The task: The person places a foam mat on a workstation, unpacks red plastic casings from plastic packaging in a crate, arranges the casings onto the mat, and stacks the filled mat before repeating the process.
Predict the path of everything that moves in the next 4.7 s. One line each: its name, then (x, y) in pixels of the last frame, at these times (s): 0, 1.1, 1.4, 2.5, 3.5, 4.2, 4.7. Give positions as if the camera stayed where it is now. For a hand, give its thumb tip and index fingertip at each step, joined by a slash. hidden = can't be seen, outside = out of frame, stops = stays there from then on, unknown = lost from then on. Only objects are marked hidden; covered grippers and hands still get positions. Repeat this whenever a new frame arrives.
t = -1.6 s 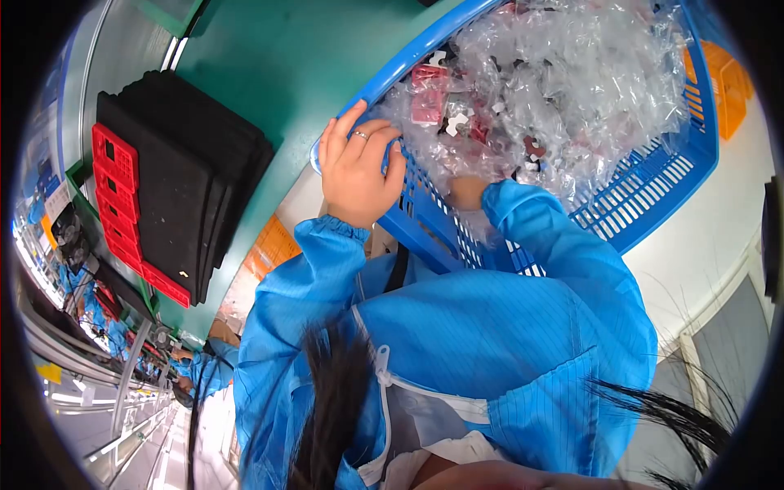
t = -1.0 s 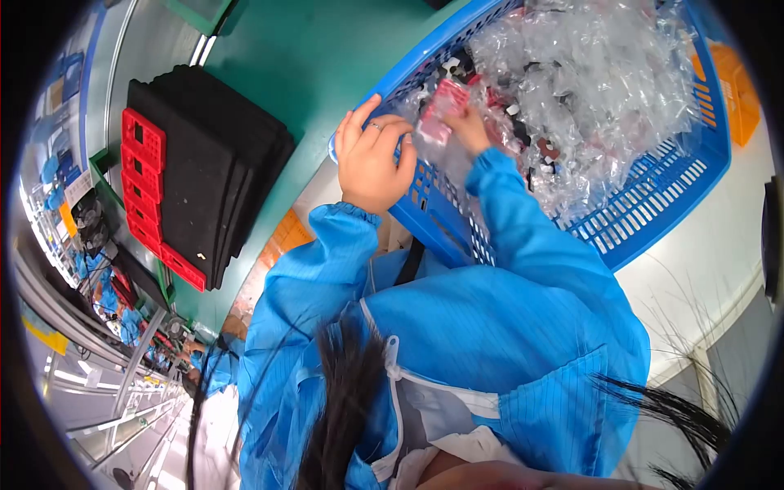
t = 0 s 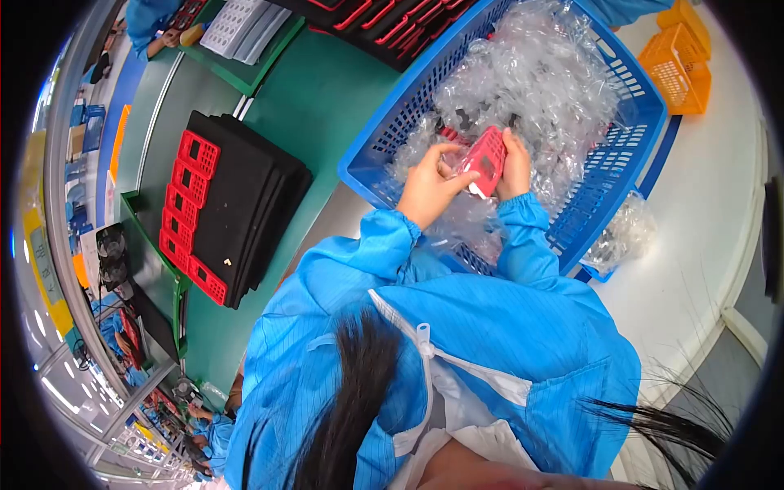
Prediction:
red plastic casing: (483, 162) (475, 165) (479, 152) (415, 258) (237, 268) (247, 266) (236, 280)
red plastic casing: (486, 162) (478, 165) (484, 152) (410, 265) (222, 252) (257, 237) (237, 272)
clear plastic bag: (472, 163) (463, 156) (453, 164) hidden hidden hidden hidden
left hand: (473, 181)/(453, 152) (464, 150)/(449, 160) (440, 148)/(430, 166) (432, 241)/(424, 221) (236, 274)/(217, 259) (280, 285)/(248, 271) (270, 297)/(256, 291)
right hand: (506, 130)/(498, 134) (498, 135)/(473, 143) (507, 134)/(487, 141) (457, 209)/(458, 204) (237, 236)/(235, 223) (282, 233)/(265, 221) (280, 277)/(240, 267)

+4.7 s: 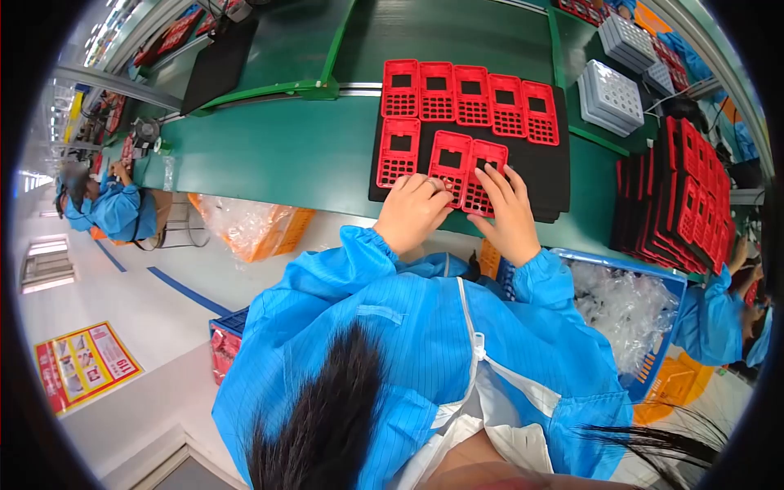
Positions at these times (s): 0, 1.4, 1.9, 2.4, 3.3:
red plastic casing: (485, 176) (483, 158) stops
red plastic casing: (539, 113) (553, 118) (558, 126) (507, 160) (553, 152)
left hand: (447, 215)/(451, 199) (451, 158)/(454, 125) (437, 140)/(443, 113) (432, 134)/(436, 108) (577, 238)/(590, 223)
right hand: (481, 220)/(483, 175) (531, 146)/(539, 119) (541, 151)/(553, 127) (490, 196)/(501, 166) (576, 301)/(576, 299)

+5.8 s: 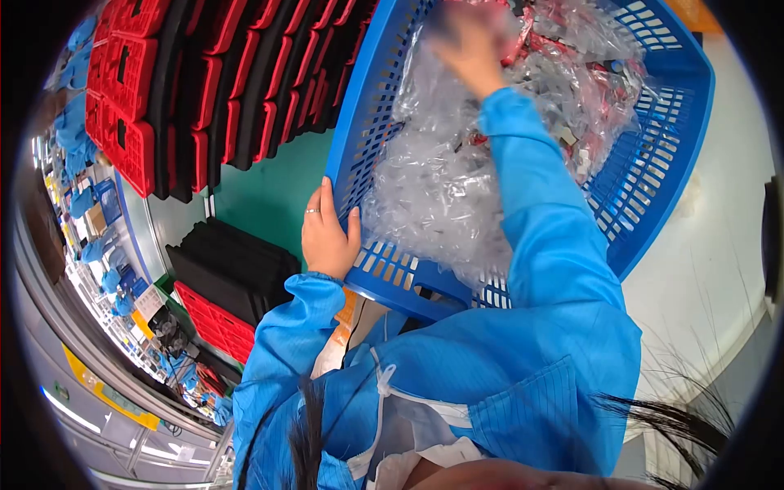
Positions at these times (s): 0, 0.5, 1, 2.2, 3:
heap of empty clear plastic bags: (435, 190) (439, 210) (456, 207) stops
bunch of bagged red casings: (496, 31) (496, 31) (480, 36) (479, 38) (510, 123)
left hand: (352, 212)/(323, 180) (360, 212)/(331, 179) (363, 218)/(335, 184) (368, 216)/(338, 182) (375, 209)/(334, 178)
right hand: (434, 45)/(449, 17) (423, 159)/(417, 158) (462, 59)/(444, 46) (442, 91)/(432, 81) (551, 150)/(546, 125)

